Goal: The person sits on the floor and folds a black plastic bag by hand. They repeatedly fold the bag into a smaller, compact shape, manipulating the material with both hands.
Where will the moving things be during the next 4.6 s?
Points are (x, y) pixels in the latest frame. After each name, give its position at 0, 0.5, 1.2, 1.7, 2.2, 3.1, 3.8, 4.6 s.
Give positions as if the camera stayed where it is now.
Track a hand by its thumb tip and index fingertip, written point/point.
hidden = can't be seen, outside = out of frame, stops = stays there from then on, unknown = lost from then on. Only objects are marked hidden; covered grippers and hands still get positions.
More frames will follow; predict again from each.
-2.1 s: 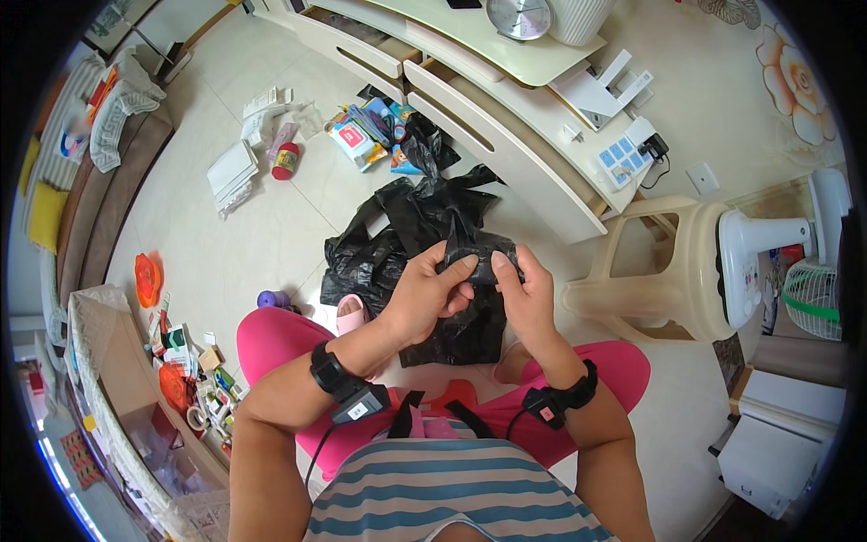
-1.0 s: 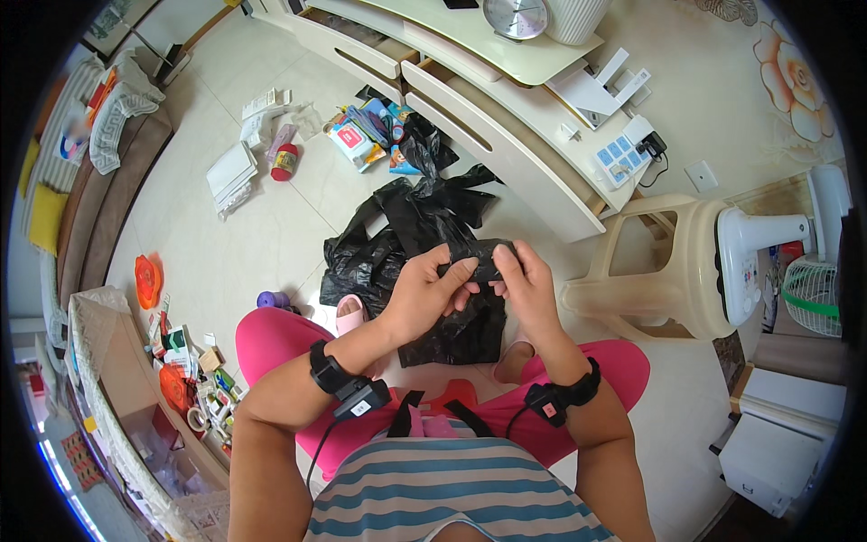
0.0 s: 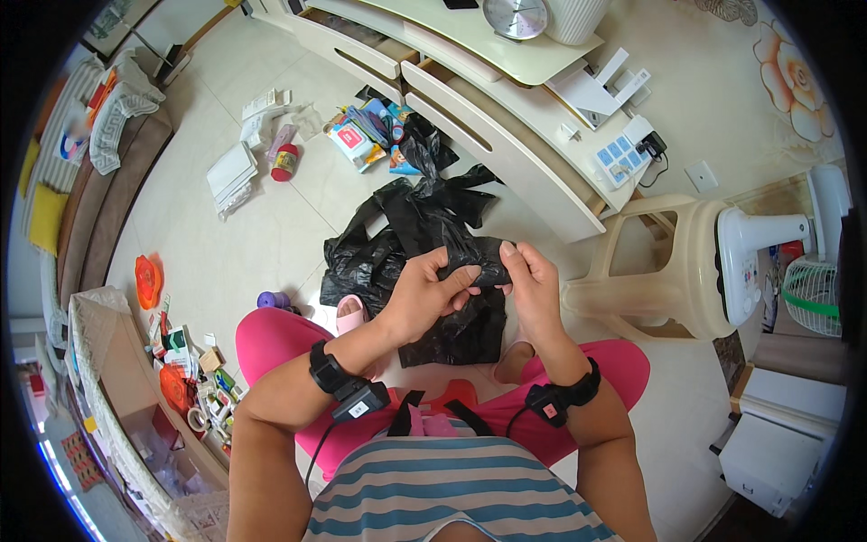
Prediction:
right hand: (506, 245)/(504, 271) (491, 256)/(494, 272) (493, 250)/(495, 271) (499, 250)/(509, 272) (500, 248)/(493, 264) (502, 246)/(497, 267) (490, 258)/(497, 275) (496, 252)/(494, 270)

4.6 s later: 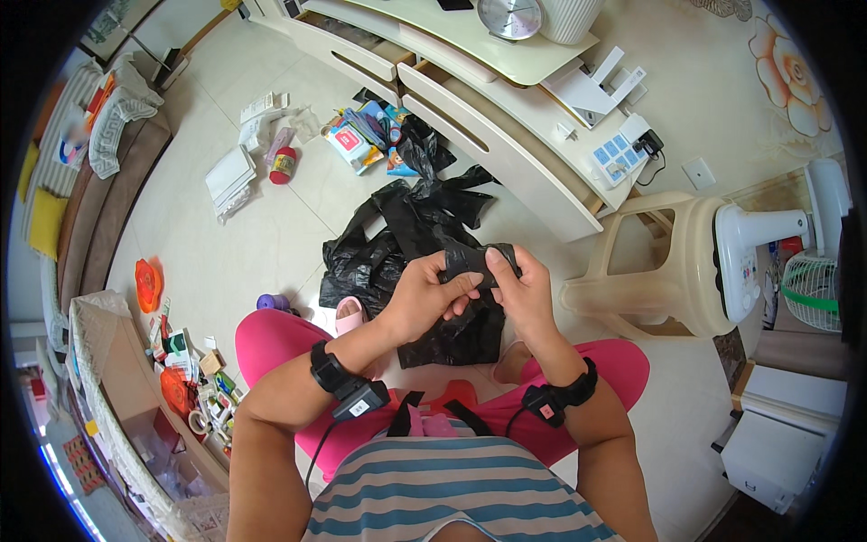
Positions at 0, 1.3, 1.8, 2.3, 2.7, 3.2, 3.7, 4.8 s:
left hand: (478, 275)/(479, 277) (471, 259)/(473, 268) (474, 264)/(474, 269) (474, 267)/(471, 271) (472, 265)/(471, 270) (472, 266)/(473, 266) (469, 265)/(471, 262) (464, 255)/(468, 260)
right hand: (491, 252)/(490, 269) (491, 255)/(497, 269) (494, 248)/(505, 273) (494, 248)/(487, 265) (493, 252)/(508, 274) (485, 256)/(487, 269) (498, 246)/(488, 265) (491, 253)/(486, 258)

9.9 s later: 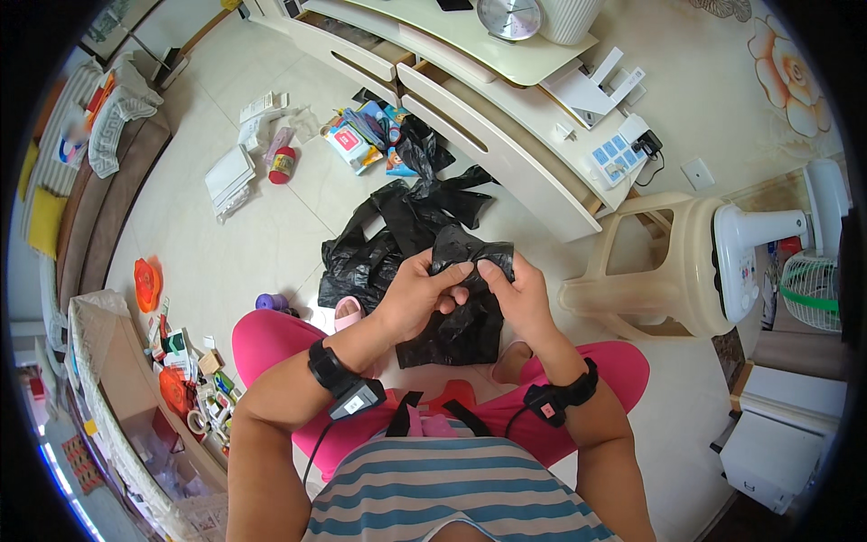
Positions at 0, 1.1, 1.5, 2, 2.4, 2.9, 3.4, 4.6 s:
left hand: (467, 259)/(468, 264) (469, 268)/(458, 235) (464, 263)/(467, 265) (462, 260)/(468, 265) (458, 253)/(464, 260) (464, 255)/(469, 257) (458, 249)/(465, 257) (453, 249)/(459, 250)
right hand: (483, 262)/(483, 264) (484, 263)/(480, 267) (488, 260)/(485, 258) (491, 254)/(483, 260) (488, 255)/(482, 255) (497, 249)/(485, 259) stops

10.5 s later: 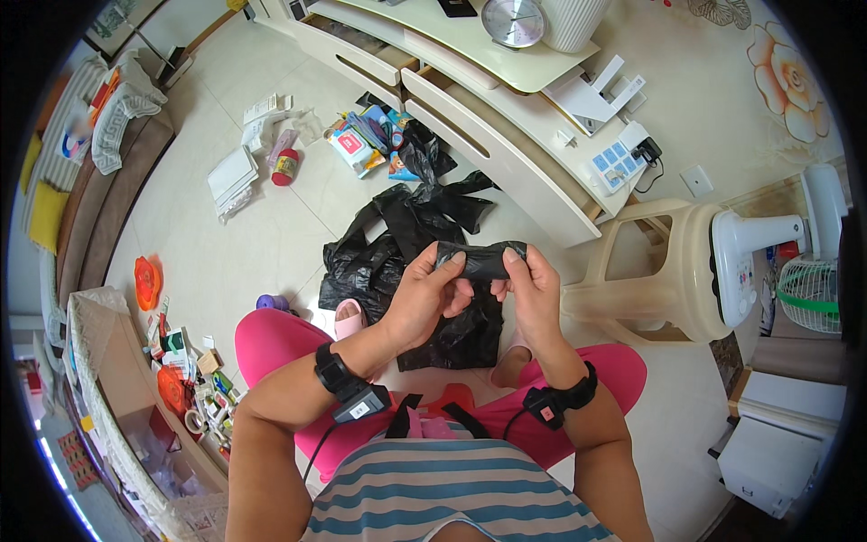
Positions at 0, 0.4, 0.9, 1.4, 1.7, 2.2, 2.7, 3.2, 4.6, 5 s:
left hand: (457, 252)/(463, 262) (450, 247)/(459, 263) (445, 243)/(463, 261) (465, 260)/(467, 264) (482, 290)/(473, 239) (420, 229)/(454, 222) (445, 239)/(472, 248) (468, 268)/(472, 276) (458, 248)/(462, 255) (454, 248)/(456, 253)
right hand: (508, 252)/(501, 266) (507, 251)/(499, 267) (510, 253)/(506, 269) (508, 256)/(498, 262) (510, 257)/(502, 261) (505, 264)/(497, 266) (505, 269)/(498, 271) (498, 268)/(490, 269) (501, 248)/(496, 261) (498, 249)/(493, 260)

